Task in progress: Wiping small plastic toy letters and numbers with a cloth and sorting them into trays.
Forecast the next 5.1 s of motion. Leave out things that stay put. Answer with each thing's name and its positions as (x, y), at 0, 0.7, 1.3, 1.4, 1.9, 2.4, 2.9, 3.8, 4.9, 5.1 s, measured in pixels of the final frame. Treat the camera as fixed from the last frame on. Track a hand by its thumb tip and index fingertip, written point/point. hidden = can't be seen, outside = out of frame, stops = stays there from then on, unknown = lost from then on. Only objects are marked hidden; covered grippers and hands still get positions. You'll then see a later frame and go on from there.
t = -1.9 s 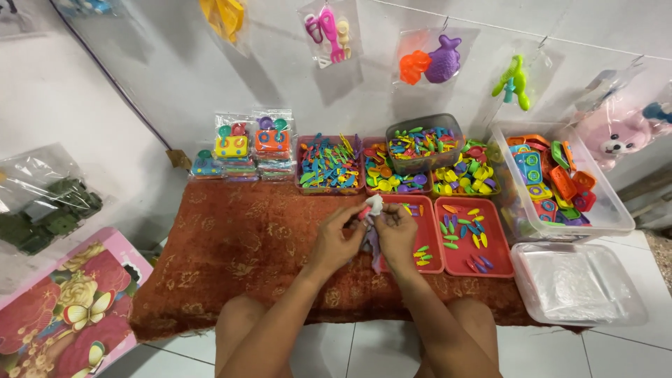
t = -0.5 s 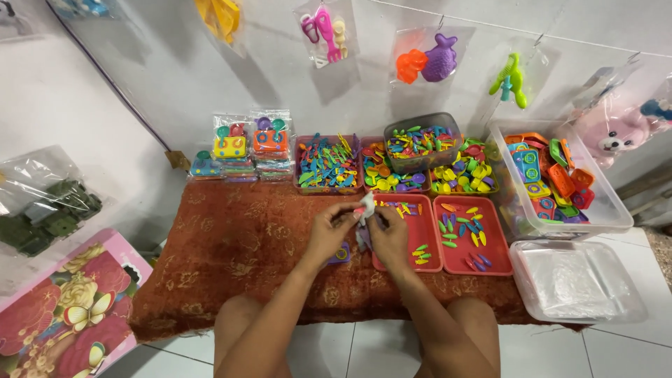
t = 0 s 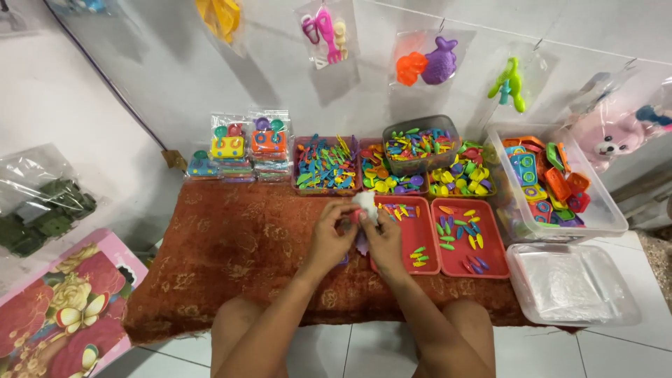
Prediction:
white and purple cloth: (365, 210) (367, 228) (348, 224) (349, 226) (361, 216) (367, 213) (365, 218) (358, 224) (350, 237) (346, 244)
left hand: (361, 223)/(361, 208) (362, 217)/(361, 199) (347, 213)/(349, 204) (346, 211)/(351, 206) (353, 219)/(357, 205) (360, 223)/(359, 202) (358, 234)/(354, 208) (346, 239)/(349, 212) (349, 214)/(347, 210) (346, 217)/(349, 226)
right hand: (361, 215)/(360, 220) (387, 205)/(371, 206) (356, 225)/(355, 210) (355, 224)/(357, 218) (368, 230)/(363, 219) (371, 220)/(370, 211) (362, 225)/(370, 219) (365, 225)/(371, 221) (331, 266)/(351, 230) (354, 248)/(350, 231)

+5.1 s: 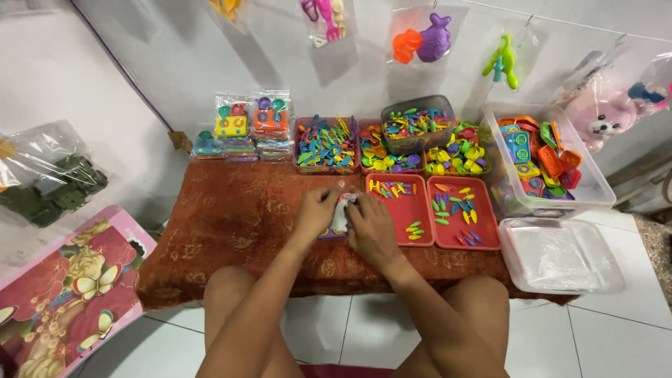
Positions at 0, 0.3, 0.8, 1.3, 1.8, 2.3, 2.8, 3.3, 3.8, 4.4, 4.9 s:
white and purple cloth: (341, 215) (347, 214) (368, 195) (358, 198) (360, 210) (360, 214) (366, 198) (357, 229) (395, 196) (350, 203) (322, 186)
small pink toy pot: hidden (345, 201) (348, 185) (346, 190) (363, 197) (365, 196) (358, 199) (362, 197) (343, 213) hidden hidden
left hand: (342, 190)/(344, 200) (343, 194)/(346, 196) (342, 184)/(338, 181) (348, 202)/(349, 197) (356, 202)/(357, 201) (357, 201)/(361, 200) (359, 208)/(359, 201) (358, 200)/(364, 198) (341, 220)/(339, 220) (320, 182)/(343, 182) (298, 171)/(310, 174)
right hand: (349, 219)/(345, 202) (357, 227)/(348, 202) (375, 194)/(371, 188) (333, 211)/(349, 200) (360, 197)/(353, 192) (356, 199)/(353, 195) (358, 207)/(359, 193) (361, 221)/(362, 206) (394, 185)/(391, 181) (400, 164)/(406, 159) (371, 171)/(376, 169)

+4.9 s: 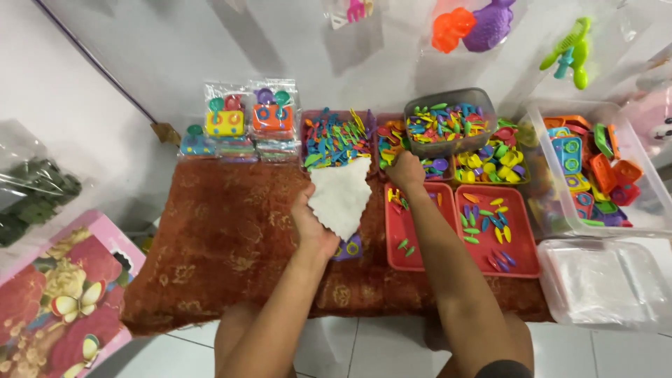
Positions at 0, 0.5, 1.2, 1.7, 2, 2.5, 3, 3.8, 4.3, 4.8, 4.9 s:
white and purple cloth: (340, 196) (344, 194) (379, 224) (404, 223) (401, 198) (376, 202) (362, 198) (371, 201) (367, 200) (371, 200) (374, 204)
yellow toy frying pan: hidden (389, 147) (398, 212) (397, 206) (404, 194) (378, 200) hidden hidden hidden hidden hidden
left hand: (313, 181)/(325, 180) (321, 174)/(332, 174) (371, 207)/(384, 198) (393, 224)/(388, 193) (391, 194)/(394, 176) (363, 204)/(362, 180) (362, 210)/(355, 186) (365, 202)/(369, 197) (363, 203)/(366, 199) (365, 203)/(370, 202) (364, 205)/(372, 204)
right hand: (389, 169)/(395, 166) (406, 158)/(406, 153) (417, 211)/(418, 204) (415, 214)/(415, 205) (446, 188)/(434, 190) (395, 211)/(383, 199) (373, 204)/(376, 201) (385, 200)/(382, 208) (379, 208)/(378, 212) stops

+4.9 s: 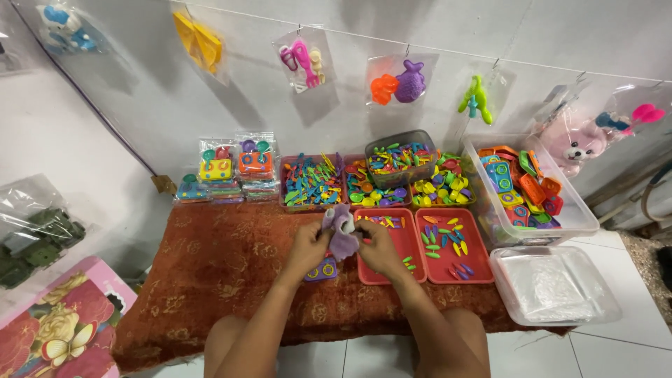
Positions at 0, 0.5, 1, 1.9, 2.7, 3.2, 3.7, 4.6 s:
white and purple cloth: (340, 231) (340, 230) (339, 229) (336, 226) (326, 231) (335, 234) (336, 236) (333, 227)
left hand: (332, 233)/(339, 231) (334, 234)/(342, 232) (331, 236)/(338, 235) (328, 234)/(335, 227) (329, 238)/(327, 218) (333, 240)/(336, 226) stops

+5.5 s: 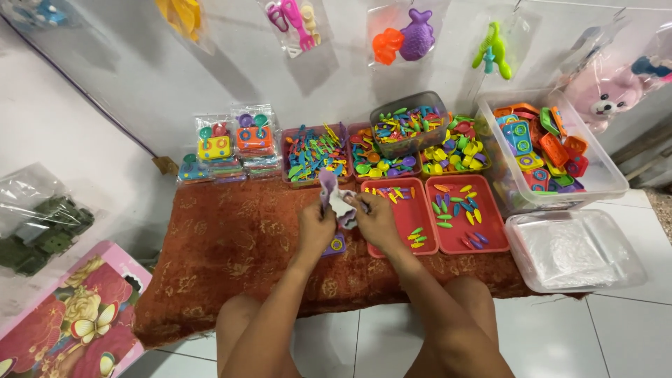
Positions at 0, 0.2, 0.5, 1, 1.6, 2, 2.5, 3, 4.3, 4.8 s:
white and purple cloth: (338, 200) (332, 197) (341, 204) (330, 197) (344, 208) (356, 231) (301, 214) (296, 209) (273, 209) (266, 206)
left hand: (331, 208)/(339, 211) (326, 205)/(334, 203) (339, 213)/(338, 195) (325, 193)/(330, 206) (332, 217)/(336, 201) (343, 233)/(353, 215) (287, 210)/(294, 209) (281, 201)/(292, 193) (258, 216)/(274, 202) (251, 215)/(266, 202)
right hand: (346, 200)/(348, 210) (347, 206)/(344, 207) (356, 196)/(353, 213) (361, 198)/(355, 185) (357, 209)/(358, 213) (372, 224)/(372, 222) (361, 229)/(363, 230) (309, 235)/(316, 205) (327, 178)/(332, 169) (338, 153)/(338, 152)

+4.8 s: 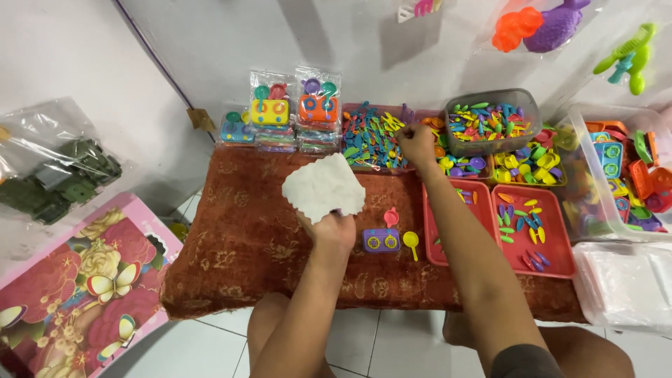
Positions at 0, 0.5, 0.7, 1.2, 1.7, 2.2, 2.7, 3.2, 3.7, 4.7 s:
white and purple cloth: (323, 188) (323, 185) (325, 188) (325, 187) (367, 183) (414, 192) (423, 195) (434, 207) (425, 213) (414, 201)
small blue toy utensil: hidden hidden hidden (416, 133) (398, 208) (427, 189) hidden hidden hidden hidden
left hand: (307, 195)/(323, 183) (294, 193)/(311, 176) (294, 193)/(312, 175) (301, 189)/(315, 173) (357, 176)/(374, 169) (399, 178)/(405, 176) (416, 184)/(411, 184) (427, 196)/(428, 195) (422, 204)/(423, 207) (420, 211)/(409, 199)
right hand: (398, 136)/(397, 135) (391, 154)/(391, 155) (386, 161)/(393, 157) (417, 136)/(416, 142) (389, 182)/(390, 174) (468, 173)/(467, 162) (444, 193)/(436, 193) (448, 201)/(449, 200) (435, 205)/(440, 212) (427, 215)/(428, 208)

